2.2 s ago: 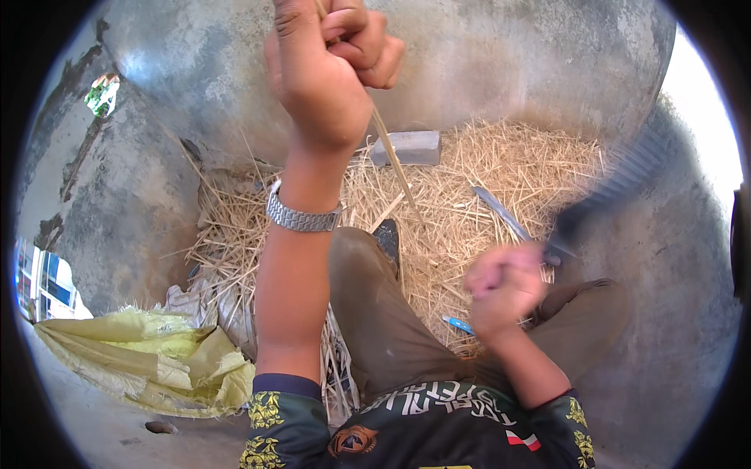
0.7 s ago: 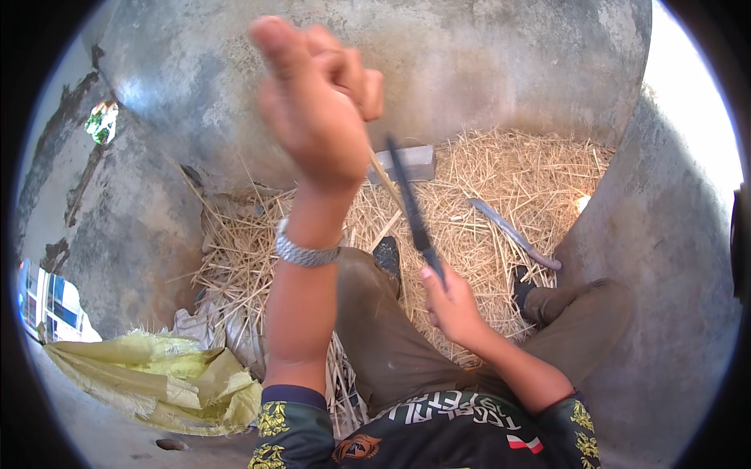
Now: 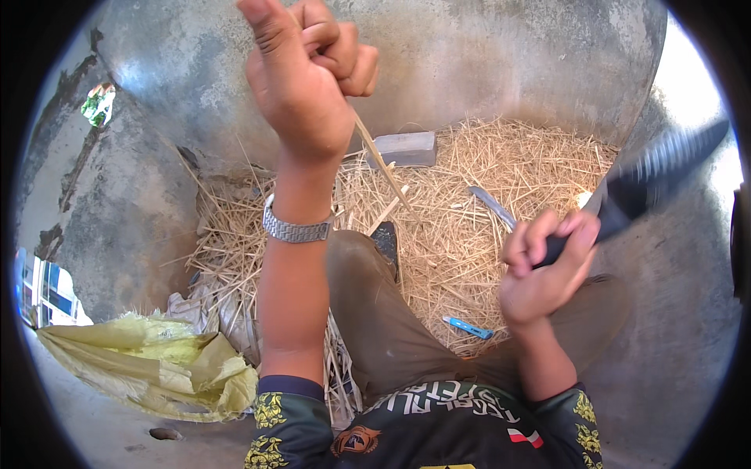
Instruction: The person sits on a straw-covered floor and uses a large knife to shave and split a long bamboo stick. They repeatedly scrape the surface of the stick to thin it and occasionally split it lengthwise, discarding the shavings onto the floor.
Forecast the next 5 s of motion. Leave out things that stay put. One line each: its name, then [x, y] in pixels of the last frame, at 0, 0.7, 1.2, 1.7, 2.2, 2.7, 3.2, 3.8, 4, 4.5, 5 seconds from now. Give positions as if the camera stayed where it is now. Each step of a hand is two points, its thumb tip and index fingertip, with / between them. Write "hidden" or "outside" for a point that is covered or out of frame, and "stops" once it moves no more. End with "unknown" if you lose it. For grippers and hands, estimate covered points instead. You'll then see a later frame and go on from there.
long thin bamboo stick: [372, 148] [375, 139] [389, 140] [385, 137] [367, 129] [368, 141] [369, 137] [385, 137] [384, 141] [371, 135] [380, 147]
large black knife: [634, 193] [458, 215] [431, 161] [422, 168] [430, 200] [427, 217] [459, 125] [426, 184] [487, 71] [427, 208] [555, 171]
left hand: [231, 3]/[306, 57] [207, 26]/[317, 51] outside/[351, 18] outside/[343, 21] outside/[338, 17] outside/[329, 16] outside/[332, 50] outside/[371, 30] outside/[376, 35] outside/[344, 29] outside/[355, 29]
right hand: [548, 215]/[526, 230] [464, 237]/[470, 253] [459, 200]/[459, 220] [446, 205]/[445, 222] [444, 218]/[452, 236] [442, 242]/[447, 255] [471, 185]/[469, 215] [447, 208]/[454, 235] [494, 119]/[478, 156] [439, 219]/[444, 245] [482, 192]/[467, 208]

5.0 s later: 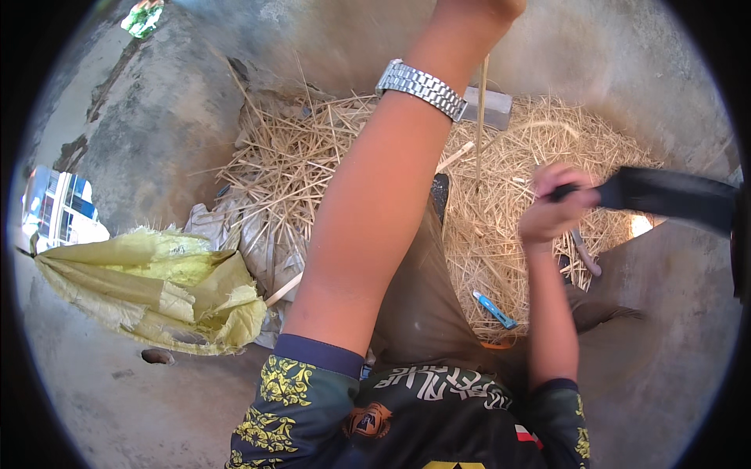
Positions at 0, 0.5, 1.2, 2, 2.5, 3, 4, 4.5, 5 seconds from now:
long thin bamboo stick: [482, 94] [460, 68] [476, 61] [522, 57] [466, 67] [442, 50] [422, 86] [428, 73] [425, 74]
large black knife: [645, 192] [485, 183] [482, 191] [493, 207] [485, 184] [481, 184] [502, 137] [477, 196] [596, 183]
right hand: [566, 183]/[542, 194] [496, 201]/[494, 229] [480, 213]/[480, 233] [486, 215]/[482, 233] [497, 199]/[506, 220] [498, 205]/[488, 232] [492, 174]/[491, 191] [471, 222]/[474, 235] [523, 177]/[515, 195]

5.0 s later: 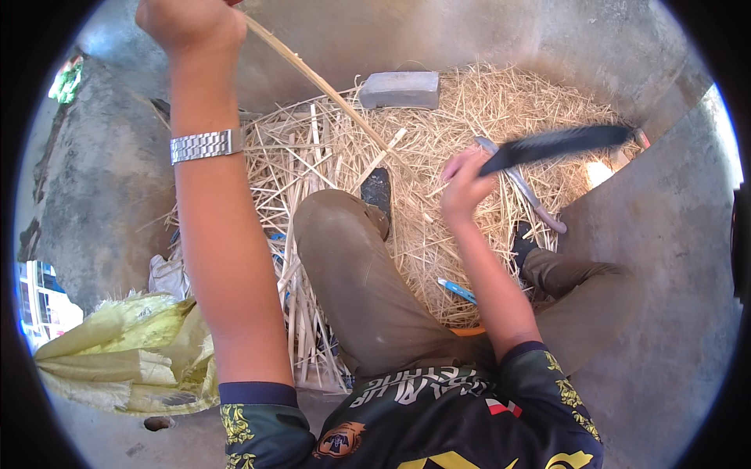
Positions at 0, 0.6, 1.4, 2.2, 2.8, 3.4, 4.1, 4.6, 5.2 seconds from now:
long thin bamboo stick: [317, 80] [299, 75] [327, 75] [296, 83] [305, 67] [323, 69] [314, 70] [357, 49] [336, 52]
large black knife: [542, 145] [540, 60] [528, 96] [535, 95] [510, 40] [443, 113] [527, 57] [506, 97] [517, 72]
right hand: [461, 156]/[456, 177] [467, 110]/[464, 132] [450, 138]/[445, 156] [470, 138]/[467, 157] [489, 94]/[506, 119] [438, 163]/[440, 176] [479, 125]/[482, 145] [483, 158]/[486, 175] [478, 144]/[482, 170]

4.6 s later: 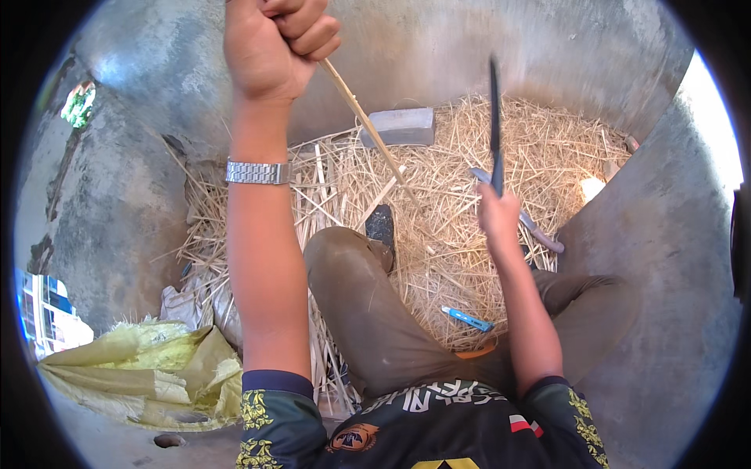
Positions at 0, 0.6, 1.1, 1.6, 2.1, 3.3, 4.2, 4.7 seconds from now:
long thin bamboo stick: [356, 108] [340, 110] [332, 116] [335, 112] [331, 110] [333, 109] [301, 112] [262, 186]
large black knife: [495, 131] [501, 107] [474, 104] [479, 131] [451, 159] [439, 165] [452, 170] [470, 198]
left hand: outside/[258, 26] [181, 5]/[243, 38] [173, 17]/[236, 43] [186, 6]/[242, 35] [179, 11]/[238, 40] outside/[243, 33] [283, 59]/[302, 65] [103, 145]/[163, 139]
right hand: [478, 190]/[480, 206] [469, 179]/[475, 202] [460, 174]/[467, 200] [468, 190]/[471, 207] [449, 208]/[451, 221] [437, 205]/[440, 216] [463, 200]/[464, 214] [463, 244]/[467, 262]

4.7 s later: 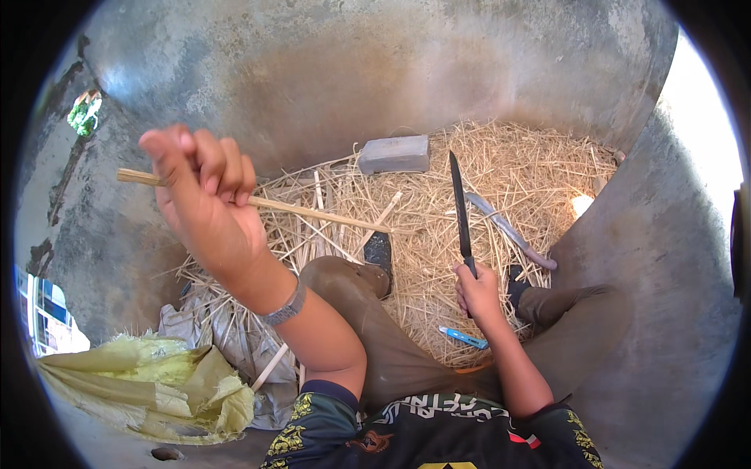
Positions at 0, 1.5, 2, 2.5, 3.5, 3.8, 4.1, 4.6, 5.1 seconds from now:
long thin bamboo stick: [282, 206] [387, 277] [347, 259] [333, 239] [327, 248] [338, 248] [330, 239] [316, 242] [325, 240]
large black knife: [462, 220] [354, 246] [322, 230] [339, 216] [321, 244] [371, 271] [373, 240] [389, 264] [396, 255]
left hand: [136, 156]/[192, 159] [190, 403]/[286, 356] [156, 352]/[243, 315] [138, 326]/[217, 293] [141, 330]/[216, 301] [145, 324]/[223, 295] [146, 314]/[220, 289] [128, 299]/[197, 279] [131, 294]/[203, 282]
right hand: [456, 264]/[461, 280] [390, 303]/[402, 326] [373, 278]/[385, 297] [369, 263]/[377, 279] [364, 294]/[376, 311] [373, 290]/[383, 309] [381, 287]/[390, 304] [395, 284]/[403, 299] [394, 270]/[400, 286]

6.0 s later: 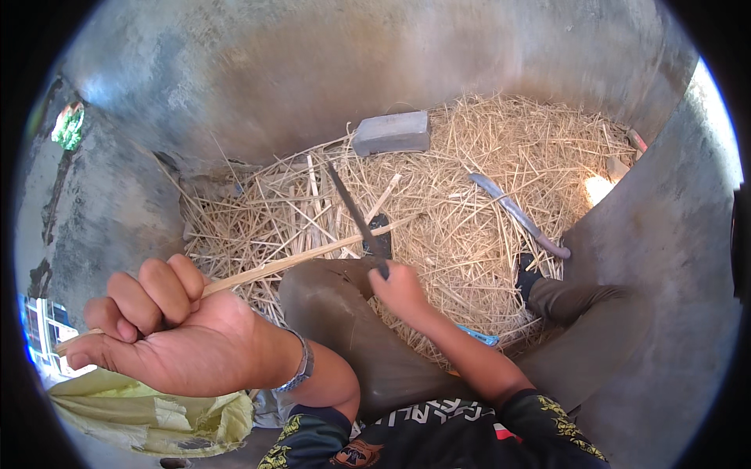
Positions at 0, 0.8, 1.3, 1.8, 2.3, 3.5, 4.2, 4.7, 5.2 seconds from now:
long thin bamboo stick: [268, 270] [269, 273] [228, 312] [253, 370] [244, 404] [233, 354] [223, 328] [214, 312] [205, 293]
large black knife: [361, 225] [420, 247] [389, 170] [410, 244] [477, 235] [459, 287] [293, 231] [340, 221] [395, 226]
left hand: [73, 358]/[131, 331] [75, 364]/[128, 331] [81, 359]/[126, 354] [120, 378]/[186, 347] [115, 401]/[193, 352] [119, 394]/[133, 291] [98, 372]/[157, 325] [87, 367]/[147, 324] [70, 361]/[128, 307]
right hand: [374, 270]/[383, 280] [416, 270]/[421, 282] [400, 238]/[406, 253] [434, 336]/[440, 349] [429, 354]/[432, 369] [384, 358]/[404, 372] [349, 295]/[372, 307] [365, 275]/[384, 289] [398, 254]/[413, 268]

